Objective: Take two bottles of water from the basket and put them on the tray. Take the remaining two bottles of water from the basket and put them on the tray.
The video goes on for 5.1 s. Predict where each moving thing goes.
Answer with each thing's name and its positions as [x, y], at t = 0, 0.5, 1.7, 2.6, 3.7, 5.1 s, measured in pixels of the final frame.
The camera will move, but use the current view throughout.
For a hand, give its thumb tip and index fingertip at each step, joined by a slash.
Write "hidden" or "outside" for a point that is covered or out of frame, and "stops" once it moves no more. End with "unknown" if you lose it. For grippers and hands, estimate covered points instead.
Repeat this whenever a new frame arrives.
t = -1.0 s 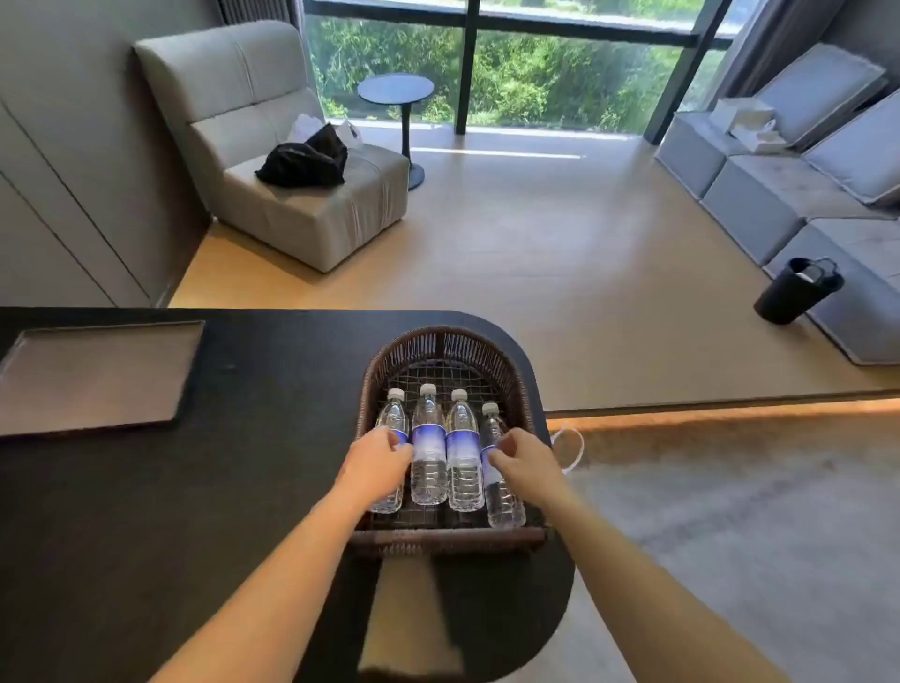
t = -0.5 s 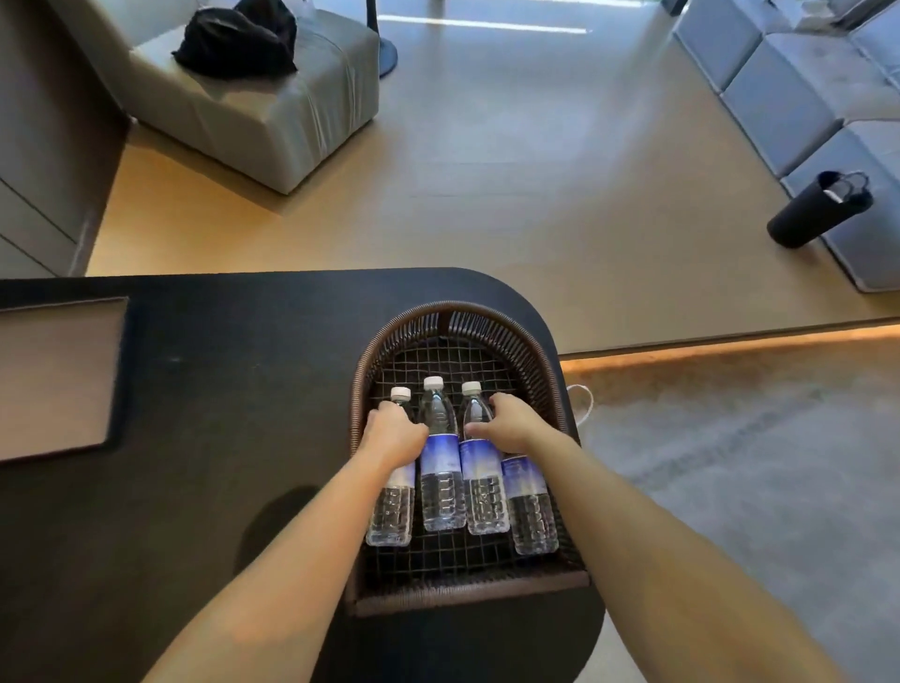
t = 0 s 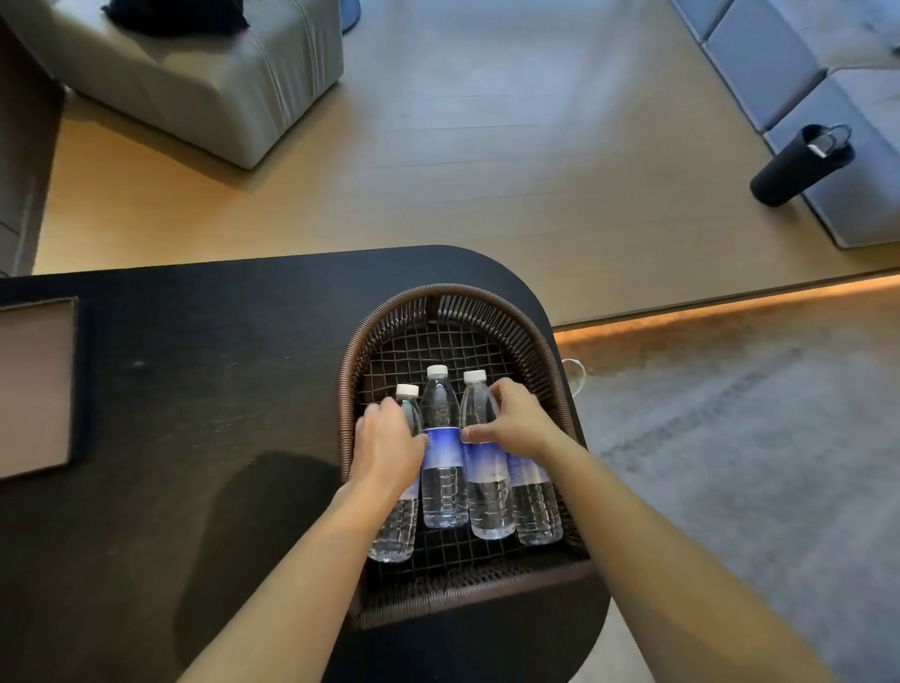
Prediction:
clear water bottle with blue label: [399, 476] [401, 517] outside outside outside outside
clear water bottle with blue label: [485, 458] [496, 495] outside outside outside outside
left hand: [423, 436]/[401, 418] [433, 497]/[404, 439] outside outside outside outside
right hand: [461, 436]/[486, 404] [480, 500]/[496, 439] outside outside outside outside

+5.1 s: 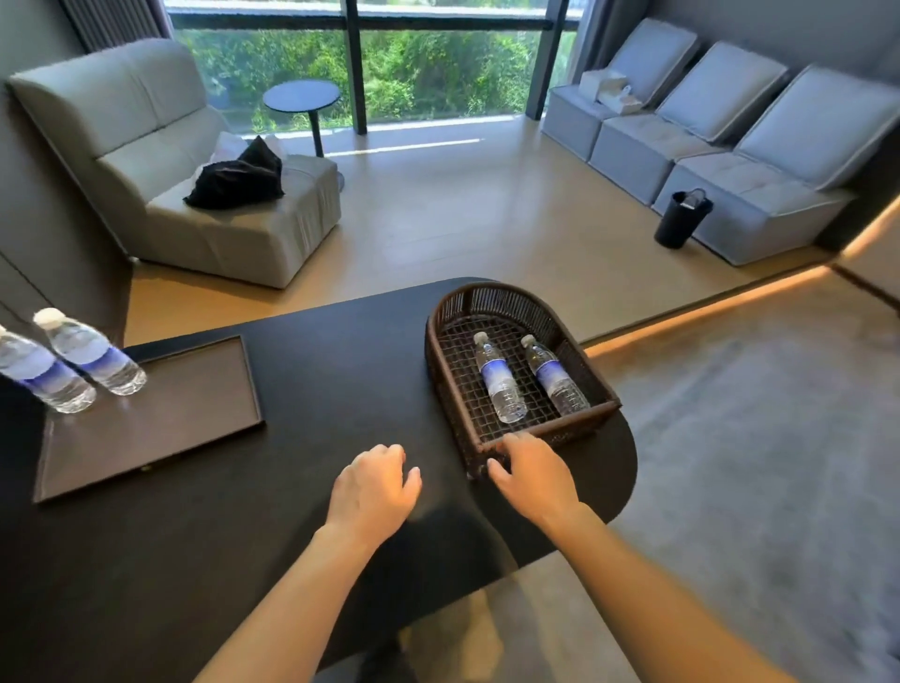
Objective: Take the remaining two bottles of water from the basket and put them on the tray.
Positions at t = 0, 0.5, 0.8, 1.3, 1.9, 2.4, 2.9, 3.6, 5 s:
clear water bottle with blue label: [498, 377] [498, 377] [498, 377] [497, 380] [507, 367] [466, 403] [308, 510] [55, 459] [26, 392]
clear water bottle with blue label: [554, 377] [554, 377] [554, 377] [535, 381] [552, 357] [547, 388] [403, 475] [142, 422] [67, 379]
left hand: [418, 464]/[406, 465] [508, 365]/[497, 368] [506, 355]/[483, 354] [506, 354]/[486, 354] [523, 359]/[502, 336] [489, 406]/[458, 358] [333, 505]/[292, 458] [76, 457]/[28, 424] [46, 397]/outside
right hand: [487, 460]/[496, 457] [553, 371]/[563, 369] [537, 360]/[549, 356] [516, 369]/[535, 366] [538, 360]/[552, 340] [527, 400]/[556, 359] [384, 491]/[407, 439] [133, 445]/[145, 394] [54, 393]/[82, 356]

